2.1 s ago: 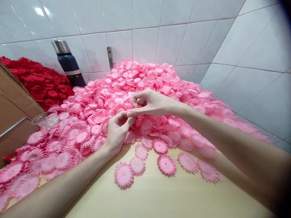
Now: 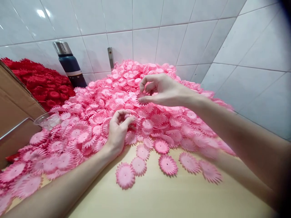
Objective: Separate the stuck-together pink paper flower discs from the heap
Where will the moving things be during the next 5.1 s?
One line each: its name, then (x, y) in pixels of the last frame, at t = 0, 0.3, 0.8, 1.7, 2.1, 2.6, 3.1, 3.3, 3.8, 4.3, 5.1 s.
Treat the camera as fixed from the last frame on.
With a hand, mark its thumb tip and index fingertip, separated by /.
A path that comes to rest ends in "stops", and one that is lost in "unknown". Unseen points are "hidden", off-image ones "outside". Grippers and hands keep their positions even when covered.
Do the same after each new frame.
stack of pink paper flower discs: (131, 114) (130, 110) (131, 113) (128, 116) (130, 113) (131, 111) (127, 111) (128, 108) (129, 109) (130, 109) (127, 110)
left hand: (135, 117)/(129, 116) (132, 111)/(132, 112) (139, 116)/(138, 115) (130, 116)/(130, 122) (132, 116)/(127, 114) (134, 112)/(134, 112) (133, 111)/(127, 114) (133, 111)/(131, 112) (127, 109)/(131, 112) (130, 111)/(130, 115) (125, 111)/(127, 115)
right hand: (139, 104)/(143, 96) (133, 110)/(137, 101) (127, 115)/(137, 111) (144, 94)/(148, 87) (136, 108)/(139, 99) (126, 113)/(136, 105) (130, 97)/(136, 96) (130, 110)/(130, 109) (132, 104)/(133, 103) (130, 111)/(132, 109) (131, 113)/(125, 110)

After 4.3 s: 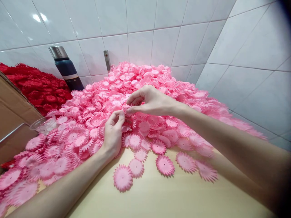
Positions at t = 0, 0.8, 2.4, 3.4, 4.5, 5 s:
stack of pink paper flower discs: (126, 111) (124, 113) (125, 113) (123, 115) (127, 111) (128, 117)
left hand: (126, 113)/(126, 117) (122, 113)/(124, 117) (124, 113)/(127, 117) (121, 115)/(124, 116) (131, 114)/(131, 114) (136, 118)/(135, 117)
right hand: (126, 113)/(128, 111) (127, 115)/(121, 112) (128, 115)/(127, 111) (130, 93)/(130, 86) (131, 111)/(127, 108) (130, 114)/(132, 110)

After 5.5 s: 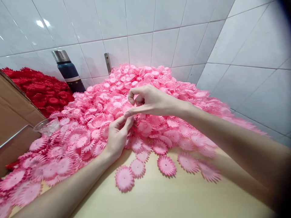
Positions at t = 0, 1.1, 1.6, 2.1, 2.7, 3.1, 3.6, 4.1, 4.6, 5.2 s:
left hand: (135, 117)/(137, 125) (135, 120)/(132, 119) (134, 116)/(134, 122) (139, 123)/(136, 119) (136, 121)/(135, 123) (133, 119)/(129, 119) (133, 117)/(128, 115) (133, 119)/(134, 121) (135, 119)/(131, 119) (136, 122)/(138, 120)
right hand: (125, 117)/(138, 107) (143, 97)/(143, 90) (135, 104)/(140, 99) (128, 116)/(134, 114) (132, 96)/(142, 94) (124, 113)/(133, 117) (135, 110)/(135, 107) (129, 113)/(139, 107) (138, 101)/(136, 98) (128, 110)/(140, 112)

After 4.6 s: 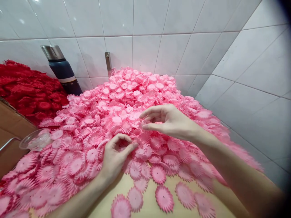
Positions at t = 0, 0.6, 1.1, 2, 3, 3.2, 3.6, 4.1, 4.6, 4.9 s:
stack of pink paper flower discs: (134, 140) (135, 146) (133, 140) (131, 140) (132, 139) (133, 139) (133, 140) (133, 140) (131, 139) hidden
left hand: (137, 143)/(132, 142) (138, 149)/(140, 147) (133, 141)/(134, 140) (132, 141)/(132, 142) (134, 142)/(134, 143) (134, 142)/(131, 141) (136, 144)/(131, 137) (135, 144)/(135, 146) (133, 141)/(133, 143) (133, 142)/(132, 140)
right hand: (142, 128)/(140, 122) (131, 139)/(144, 140) (134, 146)/(135, 140) (139, 114)/(145, 111) (130, 133)/(137, 129) (134, 130)/(138, 118) (134, 138)/(132, 132) (132, 126)/(141, 125) (133, 142)/(130, 138) (154, 166)/(159, 161)

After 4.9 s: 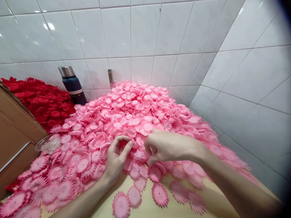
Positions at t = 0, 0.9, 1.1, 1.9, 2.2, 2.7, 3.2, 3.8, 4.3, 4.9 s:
darker pink stack of flower discs: (155, 173) (137, 146) (137, 146) (135, 144) (135, 142) stops
left hand: (132, 143)/(131, 141) (137, 147)/(137, 146) (136, 147)/(137, 147) (134, 145)/(135, 142) (135, 145)/(134, 140) (136, 146)/(131, 137) (137, 148)/(131, 139) (138, 151)/(131, 139) (138, 148)/(132, 139) (134, 145)/(132, 142)
right hand: (150, 163)/(153, 158) (137, 150)/(144, 146) (139, 155)/(139, 144) (135, 154)/(136, 145) (136, 148)/(137, 144) (135, 142)/(137, 138) (133, 144)/(135, 137) (133, 151)/(134, 141) (135, 149)/(135, 143) (136, 148)/(132, 143)

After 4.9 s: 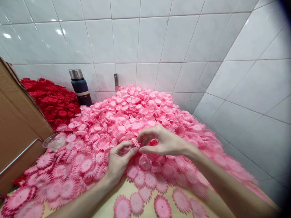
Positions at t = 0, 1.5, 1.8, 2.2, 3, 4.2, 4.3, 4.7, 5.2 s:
left hand: (138, 148)/(136, 146) (137, 147)/(137, 148) (135, 146)/(137, 148) (138, 147)/(137, 149) (138, 147)/(136, 152) (136, 145)/(139, 148) (136, 145)/(139, 147) (137, 146)/(138, 152) (140, 149)/(140, 154)
right hand: (140, 151)/(136, 146) (136, 152)/(142, 151) (139, 148)/(140, 153) (141, 148)/(142, 152) (139, 145)/(143, 151) (139, 148)/(139, 151) (140, 147)/(138, 151) (141, 147)/(139, 149) (144, 151)/(143, 152)

